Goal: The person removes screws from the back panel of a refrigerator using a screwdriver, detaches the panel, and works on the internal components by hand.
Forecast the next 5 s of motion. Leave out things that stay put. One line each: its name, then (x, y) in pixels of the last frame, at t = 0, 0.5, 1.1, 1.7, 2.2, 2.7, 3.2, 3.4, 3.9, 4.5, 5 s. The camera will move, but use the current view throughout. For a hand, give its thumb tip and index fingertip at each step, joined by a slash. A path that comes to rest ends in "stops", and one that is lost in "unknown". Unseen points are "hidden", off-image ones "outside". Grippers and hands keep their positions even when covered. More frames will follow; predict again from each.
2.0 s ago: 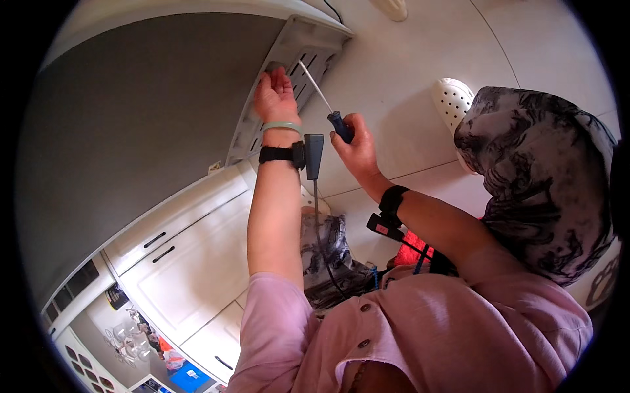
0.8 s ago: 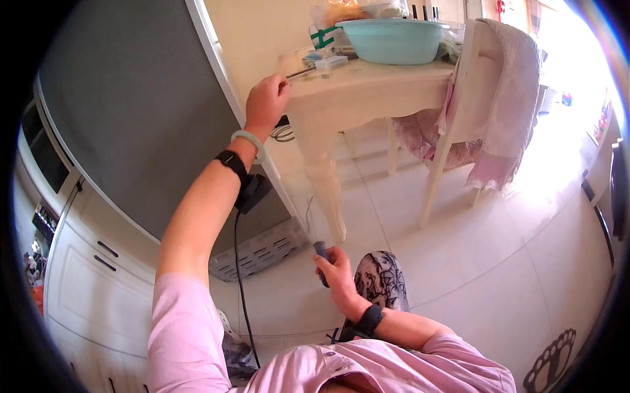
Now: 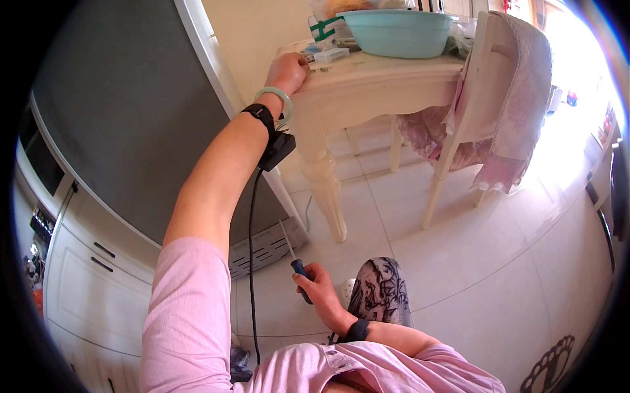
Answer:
blue-handled screwdriver: (297, 265) (303, 266) (280, 286) (245, 281) (239, 277) stops
left hand: (306, 67)/(305, 68) (250, 105)/(252, 108) (214, 275)/(217, 277) (229, 294)/(233, 296) (245, 284)/(247, 285) stops
right hand: (295, 275)/(302, 277) (302, 273)/(306, 275) (284, 290)/(287, 294) (246, 281)/(250, 286) (238, 277)/(241, 282) (241, 278)/(242, 279) stops

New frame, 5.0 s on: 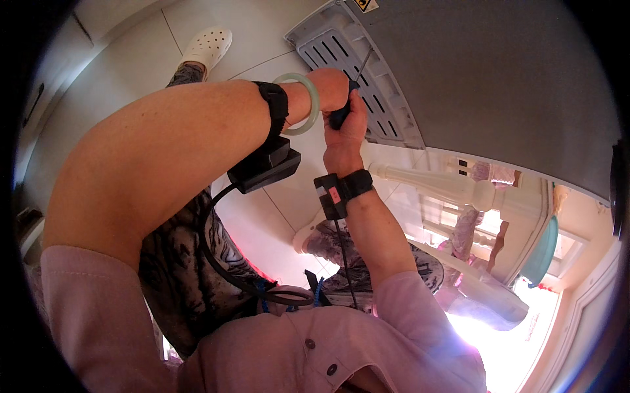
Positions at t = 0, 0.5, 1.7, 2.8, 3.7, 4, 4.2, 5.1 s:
blue-handled screwdriver: (352, 86) (347, 84) (337, 69) (343, 71) (341, 65) stops
left hand: (337, 97)/(336, 96) (335, 95)/(333, 93) (325, 79)/(324, 72) (334, 81)/(320, 79) (325, 63)/(316, 78) (325, 69)/(319, 88) (325, 74)/(311, 83) (327, 73)/(316, 83)
right hand: (357, 93)/(347, 88) (353, 85)/(345, 85) (339, 76)/(327, 71) (345, 73)/(331, 76) (350, 67)/(332, 71) (339, 71)/(330, 84) (343, 68)/(331, 79) (347, 69)/(331, 72)

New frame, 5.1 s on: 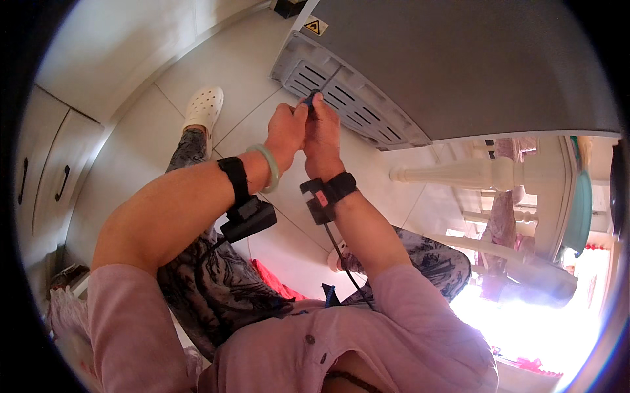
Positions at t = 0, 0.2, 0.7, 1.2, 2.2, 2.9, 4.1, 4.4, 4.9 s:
left hand: (304, 104)/(299, 115) (301, 101)/(303, 117) (310, 100)/(305, 115) (308, 107)/(304, 121) (312, 100)/(311, 111) (312, 98)/(310, 103) (314, 112)/(315, 124) (318, 111)/(319, 113) (315, 112)/(310, 117)
right hand: (319, 95)/(307, 103) (319, 95)/(306, 100) (319, 96)/(313, 109) (314, 98)/(310, 113) (328, 96)/(311, 99) (324, 94)/(306, 98) (319, 97)/(320, 110) stops

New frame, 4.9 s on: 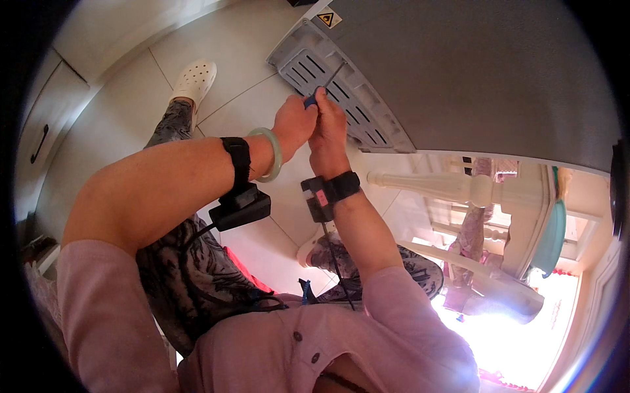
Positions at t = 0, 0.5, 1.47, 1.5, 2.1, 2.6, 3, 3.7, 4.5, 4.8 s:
left hand: (312, 103)/(305, 107) (311, 104)/(306, 116) (314, 109)/(314, 119) (314, 111)/(312, 119) (308, 112)/(310, 118) (307, 110)/(310, 118) (310, 109)/(312, 117) (311, 109)/(309, 118) (311, 106)/(315, 117) (293, 94)/(292, 102)
right hand: (324, 90)/(312, 100) (317, 91)/(312, 104) (320, 97)/(312, 105) (318, 97)/(312, 107) (316, 99)/(311, 108) (319, 97)/(311, 102) (317, 97)/(307, 103) (315, 102)/(309, 109) (321, 96)/(312, 106) (313, 103)/(310, 111)

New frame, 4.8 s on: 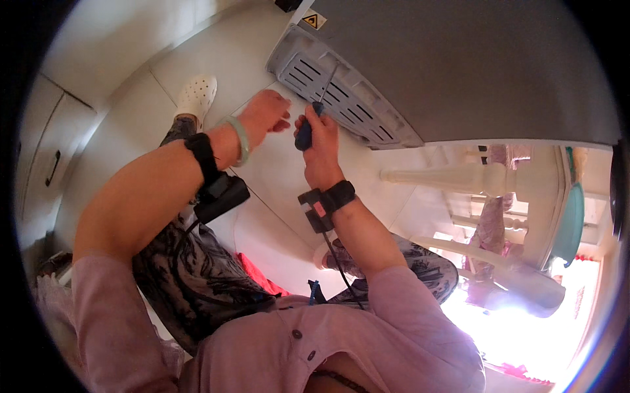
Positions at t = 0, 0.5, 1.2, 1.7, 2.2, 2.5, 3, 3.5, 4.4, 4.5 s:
blue-handled screwdriver: (317, 108) (338, 143) (314, 204) (321, 190) (427, 209) (408, 188) (406, 174) (404, 190) (300, 94) (298, 85)
left hand: (289, 100)/(290, 107) (248, 77)/(245, 78) (285, 129)/(282, 122) (299, 138)/(297, 136) (537, 155)/(534, 151) (578, 178)/(578, 173) (565, 163)/(564, 160) (552, 164)/(549, 158) (295, 102)/(289, 107) (292, 89)/(285, 97)
right hand: (310, 106)/(309, 114) (330, 145)/(331, 149) (309, 204)/(307, 210) (318, 188)/(314, 195) (422, 208)/(414, 213) (404, 190)/(396, 194) (404, 175)/(392, 181) (397, 199)/(391, 202) (299, 90)/(295, 102) (296, 82)/(293, 93)

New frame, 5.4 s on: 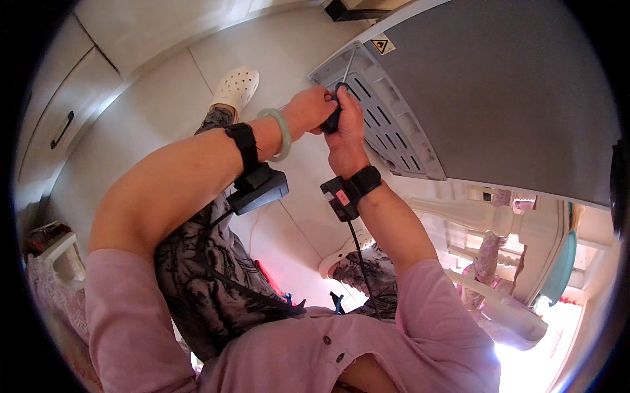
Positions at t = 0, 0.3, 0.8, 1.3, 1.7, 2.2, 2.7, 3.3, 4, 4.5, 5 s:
blue-handled screwdriver: (341, 89) (337, 86) (335, 85) (334, 84) (334, 85) (324, 80) (319, 74) (317, 77) (316, 76) (316, 66) (320, 61)
left hand: (336, 102)/(331, 103) (331, 100)/(329, 98) (328, 100)/(326, 96) (327, 99)/(325, 91) (327, 101)/(325, 92) (312, 99)/(300, 91) (306, 90)/(307, 79) (303, 92)/(304, 78) (301, 92)/(301, 78) (299, 75)/(297, 76) (314, 69)/(303, 67)
right hand: (345, 87)/(333, 91) (341, 84)/(331, 91) (344, 83)/(330, 89) (341, 83)/(329, 89) (341, 82)/(328, 90) (332, 78)/(318, 83) (327, 73)/(314, 73) (328, 73)/(316, 77) (327, 72)/(316, 75) (324, 65)/(313, 68) (403, 178)/(392, 180)

